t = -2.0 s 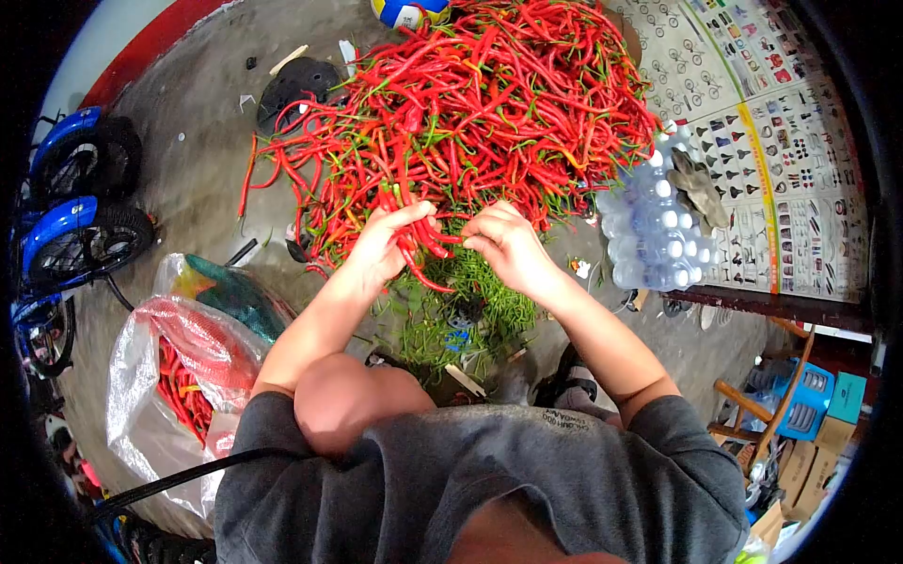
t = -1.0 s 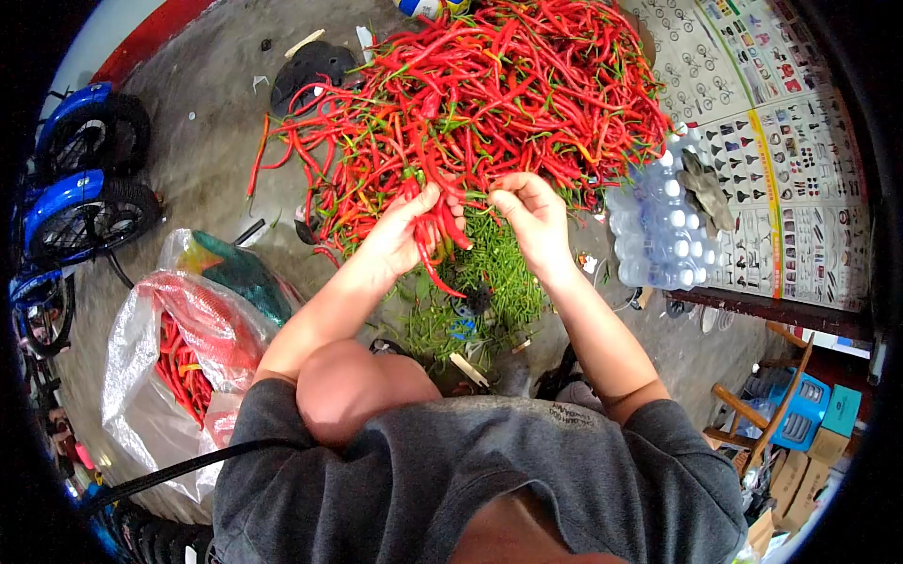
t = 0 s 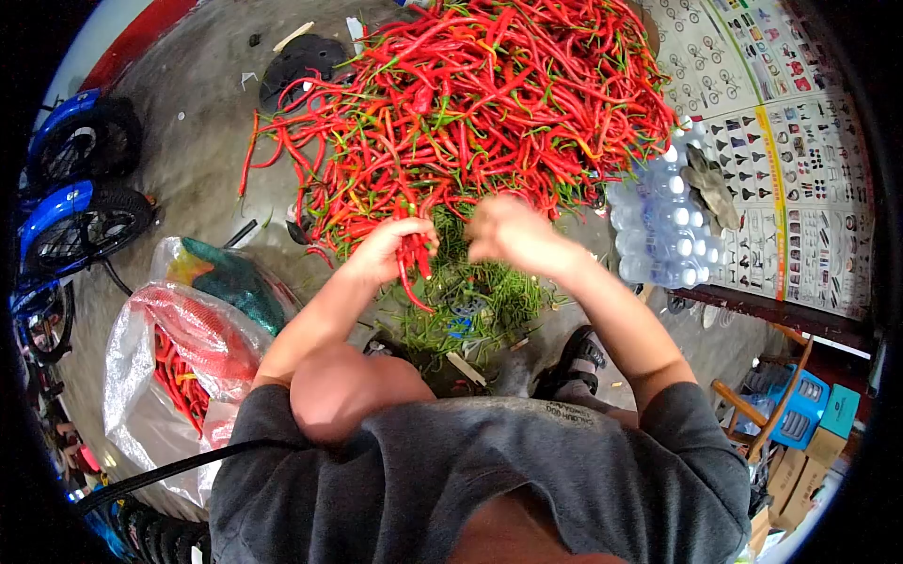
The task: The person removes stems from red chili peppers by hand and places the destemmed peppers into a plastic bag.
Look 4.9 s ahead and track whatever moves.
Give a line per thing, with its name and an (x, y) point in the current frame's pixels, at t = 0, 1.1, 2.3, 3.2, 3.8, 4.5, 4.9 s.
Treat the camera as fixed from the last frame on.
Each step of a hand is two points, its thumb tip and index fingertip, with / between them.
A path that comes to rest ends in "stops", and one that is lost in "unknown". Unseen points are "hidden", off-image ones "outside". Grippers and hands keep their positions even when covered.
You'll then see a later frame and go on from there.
bunch of red chili peppers: (413, 254) (452, 240) (434, 224) (436, 229) (451, 250) (391, 220) (370, 231)
left hand: (427, 223)/(429, 225) (465, 258)/(462, 237) (418, 230)/(417, 213) (437, 240)/(438, 213) (438, 252)/(443, 238) (404, 202)/(396, 183) (369, 195)/(373, 183)
right hand: (482, 253)/(480, 239) (507, 170)/(507, 162) (498, 206)/(501, 204) (499, 207)/(482, 209) (501, 206)/(500, 210) (481, 200)/(506, 195) (448, 107)/(443, 118)

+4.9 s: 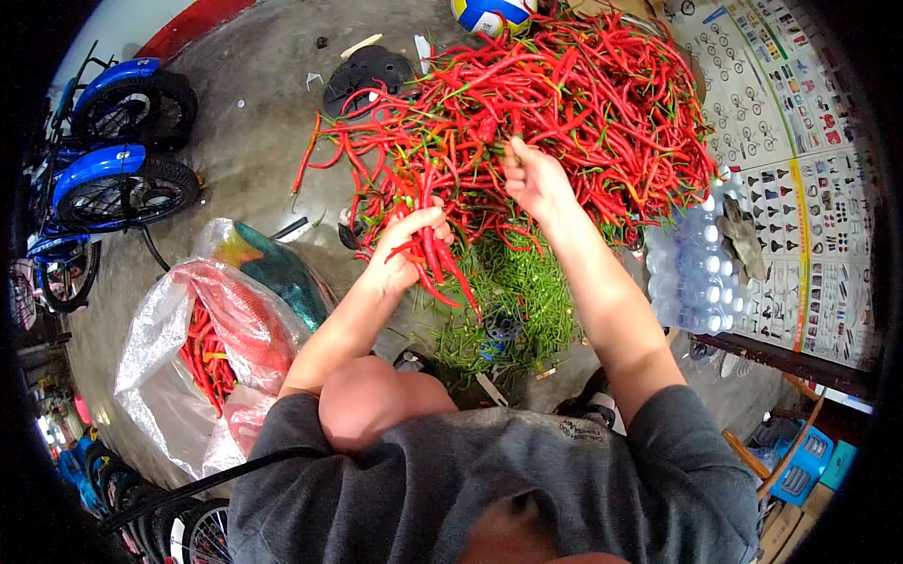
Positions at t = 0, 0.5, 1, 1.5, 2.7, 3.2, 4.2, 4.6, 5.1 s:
bunch of red chili peppers: (430, 245) (467, 247) (453, 259) (432, 251) (441, 257) (461, 274) (474, 278) (463, 251) (466, 273)
red chili pepper: (514, 130) (491, 232) hidden hidden hidden hidden hidden hidden hidden
red chili pepper: hidden hidden hidden hidden hidden (518, 232) (497, 277) hidden hidden
left hand: (435, 211)/(438, 201) (477, 219)/(491, 209) (464, 225)/(471, 226) (434, 226)/(446, 208) (445, 242)/(462, 212) (468, 259)/(481, 245) (489, 302)/(497, 273) (481, 270)/(476, 244) (478, 248)/(495, 242)
right hand: (515, 139)/(509, 149) (510, 291)/(523, 294) (530, 292)/(536, 287) (472, 216)/(481, 222) (518, 197)/(536, 203) (523, 263)/(530, 277) (511, 276)/(516, 275) (532, 218)/(541, 237) (532, 270)/(541, 285)

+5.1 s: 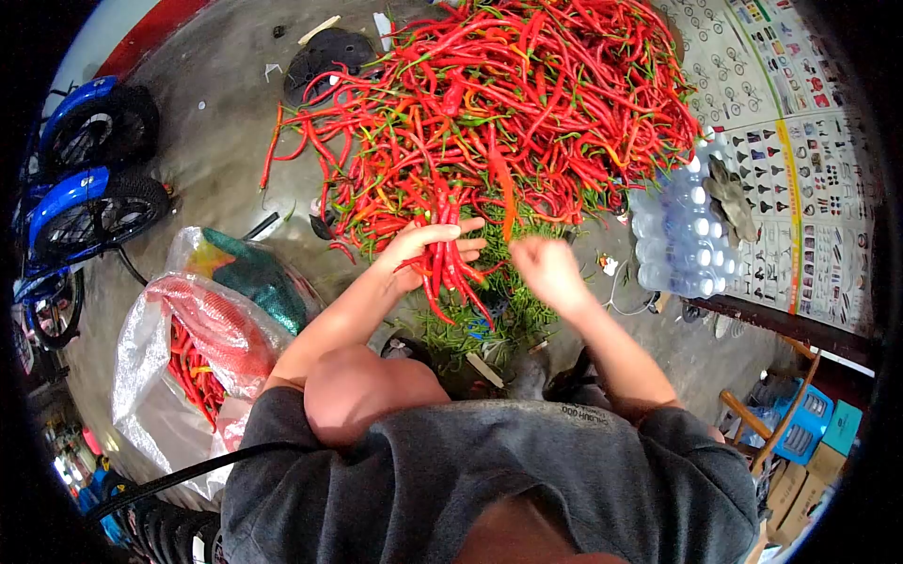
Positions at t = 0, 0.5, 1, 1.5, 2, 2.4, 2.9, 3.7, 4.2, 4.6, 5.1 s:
bunch of red chili peppers: (443, 254) (435, 254) (435, 255) (445, 253) (453, 244) (468, 261) (432, 248) (472, 292) (474, 277) (473, 268) (476, 265)
orange chili pepper: (505, 195) (449, 252) (454, 255) (466, 256) (463, 268) (456, 255) (446, 239) (465, 279) (478, 306) (483, 285) (492, 278)
red chili pepper: hidden hidden hidden hidden hidden hidden (480, 214) (497, 273) hidden hidden hidden
red chili pepper: hidden hidden hidden hidden hidden hidden hidden hidden hidden (625, 150) (513, 236)
left hand: (453, 227)/(471, 219) (443, 228)/(452, 225) (445, 235)/(457, 221) (453, 233)/(461, 213) (470, 257)/(470, 232) (468, 291)/(477, 263) (433, 222)/(457, 205) (464, 330)/(480, 303) (471, 306)/(491, 279) (470, 273)/(490, 248) (482, 258)/(498, 241)
right hand: (513, 245)/(523, 259) (490, 257)/(485, 246) (484, 145)/(501, 142) (469, 249)/(474, 243) (496, 236)/(493, 236) (500, 257)/(500, 273) (493, 259)/(505, 260) (515, 241)/(514, 255) (604, 184)/(613, 180) (603, 180)/(608, 157) (524, 258)/(545, 245)

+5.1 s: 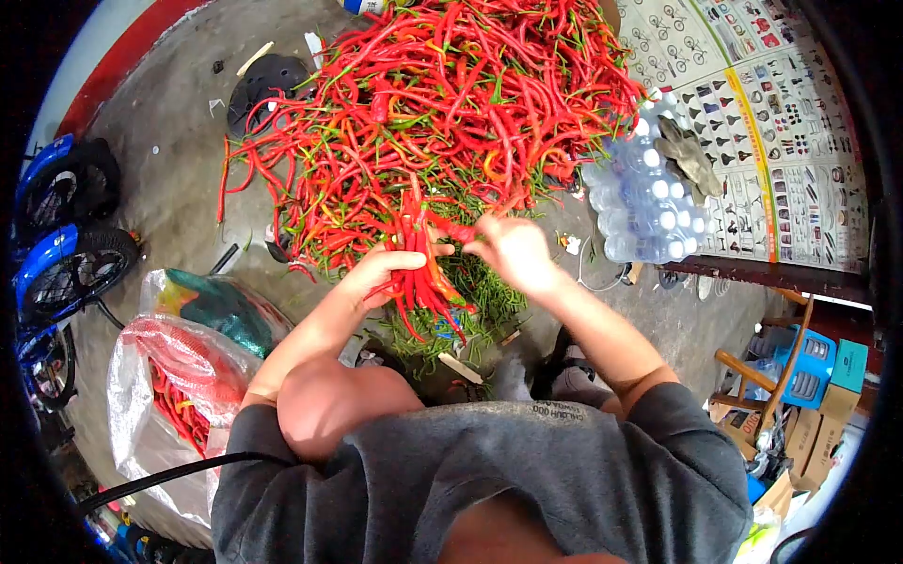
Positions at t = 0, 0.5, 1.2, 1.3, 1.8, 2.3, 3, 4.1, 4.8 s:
bunch of red chili peppers: (418, 265) (419, 282) (389, 270) (390, 270) (391, 272) (391, 271) (368, 256) (387, 260) (388, 281)
orange chili pepper: (436, 275) (435, 286) (403, 269) (404, 272) (406, 274) (411, 270) (376, 246) (394, 251) (389, 263)
left hand: (420, 257)/(438, 237) (426, 263)/(438, 250) (390, 250)/(404, 232) (389, 253)/(403, 237) (395, 258)/(409, 242) (399, 249)/(409, 235) (358, 229)/(377, 213) (377, 241)/(393, 224) (368, 247)/(397, 235)
right hand: (469, 250)/(488, 234) (465, 294)/(464, 283) (457, 214)/(445, 195) (470, 208)/(469, 201) (490, 219)/(485, 204) (461, 234)/(476, 229) (472, 233)/(476, 223) (447, 250)/(445, 244) (427, 319)/(425, 318)

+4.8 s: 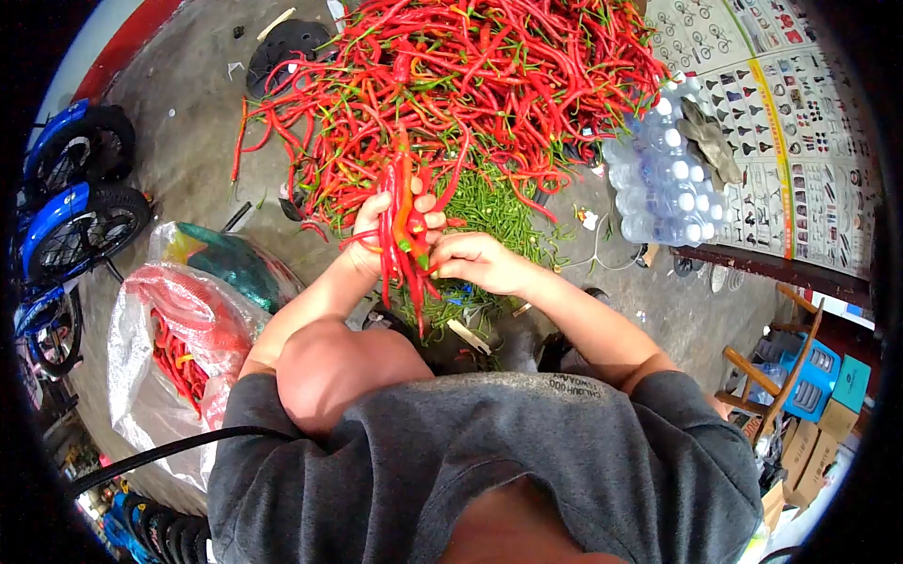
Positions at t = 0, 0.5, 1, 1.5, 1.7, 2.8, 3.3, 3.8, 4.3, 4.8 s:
bunch of red chili peppers: (401, 233) (399, 221) (419, 245) (381, 251) (112, 384) (179, 363) hidden hidden hidden hidden
long orange-red chili pepper: (238, 141) (238, 141) (238, 141) (238, 141) (238, 141) (238, 141) (238, 141) (233, 139) (333, 165) (363, 121)
clear plastic bag of chilies: (178, 364) (178, 364) (178, 364) (178, 364) (178, 364) (198, 380) (186, 376) stops
orange chili pepper: (404, 214) (411, 217) (438, 258) (407, 267) (162, 400) hidden hidden hidden hidden hidden
thin red chili pepper: (533, 203) (531, 202) (444, 233) hidden hidden hidden hidden hidden hidden hidden
left hand: (383, 196)/(413, 186) (392, 195)/(412, 181) (433, 235)/(445, 226) (397, 238)/(416, 216) (123, 411)/(112, 322) (199, 378)/(158, 356) (202, 130)/(204, 130) (254, 139)/(257, 141) (382, 187)/(373, 183) (369, 171)/(376, 176)
right hand: (439, 275)/(437, 274) (552, 224)/(560, 218) (463, 251)/(467, 245) (448, 265)/(443, 257) (441, 217)/(430, 208) (258, 337)/(249, 335) (431, 251)/(423, 240) (442, 218)/(439, 210) (405, 208)/(415, 213) (412, 262)/(407, 258)

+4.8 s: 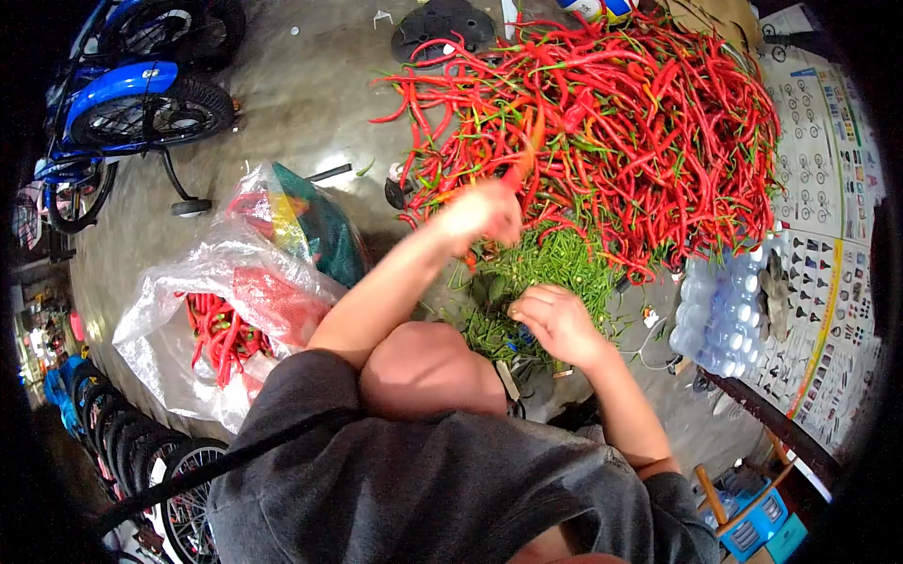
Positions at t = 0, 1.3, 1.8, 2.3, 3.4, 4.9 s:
long orange-red chili pepper: (525, 158) (474, 188) (521, 215) (527, 242) (481, 210) (503, 214)
red chili pepper: hidden hidden (519, 255) (534, 279) (494, 236) hidden
left hand: (513, 211)/(517, 219) (477, 218)/(481, 221) (513, 248)/(515, 260) (534, 259)/(539, 277) (500, 244)/(504, 244) (528, 246)/(533, 242)
right hand: (523, 321)/(520, 315) (523, 247)/(526, 232) (524, 266)/(527, 275) (535, 314)/(543, 310) (535, 246)/(541, 237) (553, 266)/(551, 284)

